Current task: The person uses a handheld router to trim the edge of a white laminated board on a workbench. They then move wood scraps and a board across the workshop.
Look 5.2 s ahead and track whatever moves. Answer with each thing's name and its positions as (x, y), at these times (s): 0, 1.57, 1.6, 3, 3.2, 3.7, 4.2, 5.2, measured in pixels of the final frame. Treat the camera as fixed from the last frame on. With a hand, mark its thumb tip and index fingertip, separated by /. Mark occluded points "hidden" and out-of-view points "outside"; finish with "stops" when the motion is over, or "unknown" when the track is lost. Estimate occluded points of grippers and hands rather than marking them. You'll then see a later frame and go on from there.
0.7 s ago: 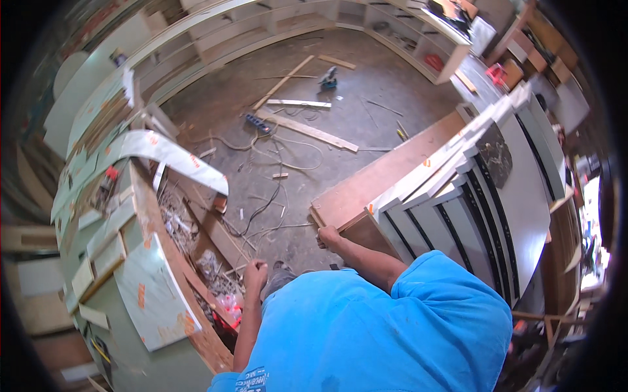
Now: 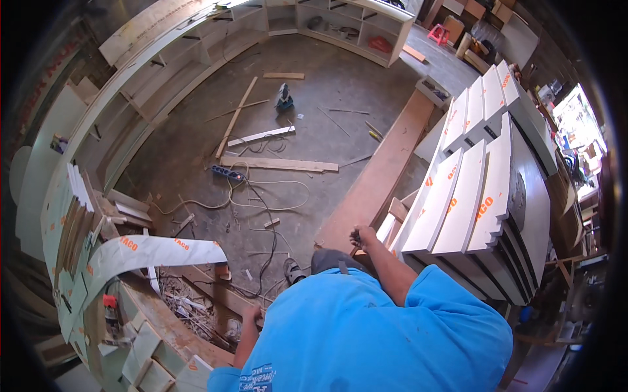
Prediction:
handful of small blue and metal hardware pieces: (355, 236) (384, 125) (381, 120) (358, 25) (353, 22) (342, 35) hidden hidden
left hand: (259, 304)/(258, 311) (294, 113)/(289, 118) (296, 103)/(291, 108) (315, 45)/(312, 49) (303, 36)/(303, 38) (306, 27)/(306, 28) (309, 25)/(310, 26) (322, 34)/(326, 37)
right hand: (352, 226)/(350, 232) (384, 120)/(381, 122) (384, 117)/(382, 119) (358, 22)/(355, 23) (355, 20)/(352, 21) (342, 33)/(340, 34) (337, 23)/(339, 25) (328, 26)/(330, 26)

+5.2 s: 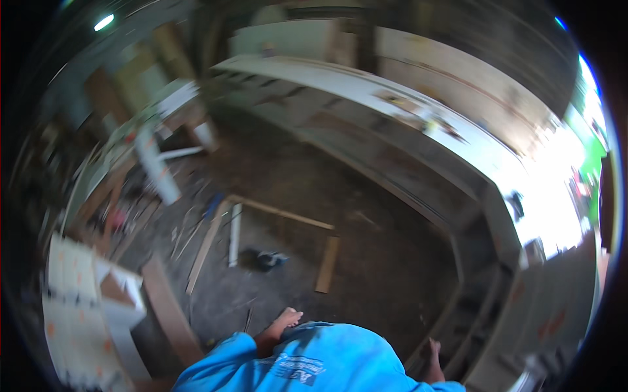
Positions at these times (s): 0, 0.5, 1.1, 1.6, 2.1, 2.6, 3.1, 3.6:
left hand: (302, 312)/(299, 319) (244, 333)/(244, 340) (241, 358)/(245, 367) (196, 313)/(199, 318) (163, 300)/(164, 303) (149, 273)/(150, 277) (143, 246)/(144, 251) (137, 239)/(138, 246)
right hand: (423, 336)/(424, 341) (355, 312)/(357, 310) (286, 253)/(288, 258) (199, 247)/(200, 248) (209, 232)/(212, 234) (194, 232)/(199, 231) (173, 191)/(175, 193) (176, 200)/(178, 201)

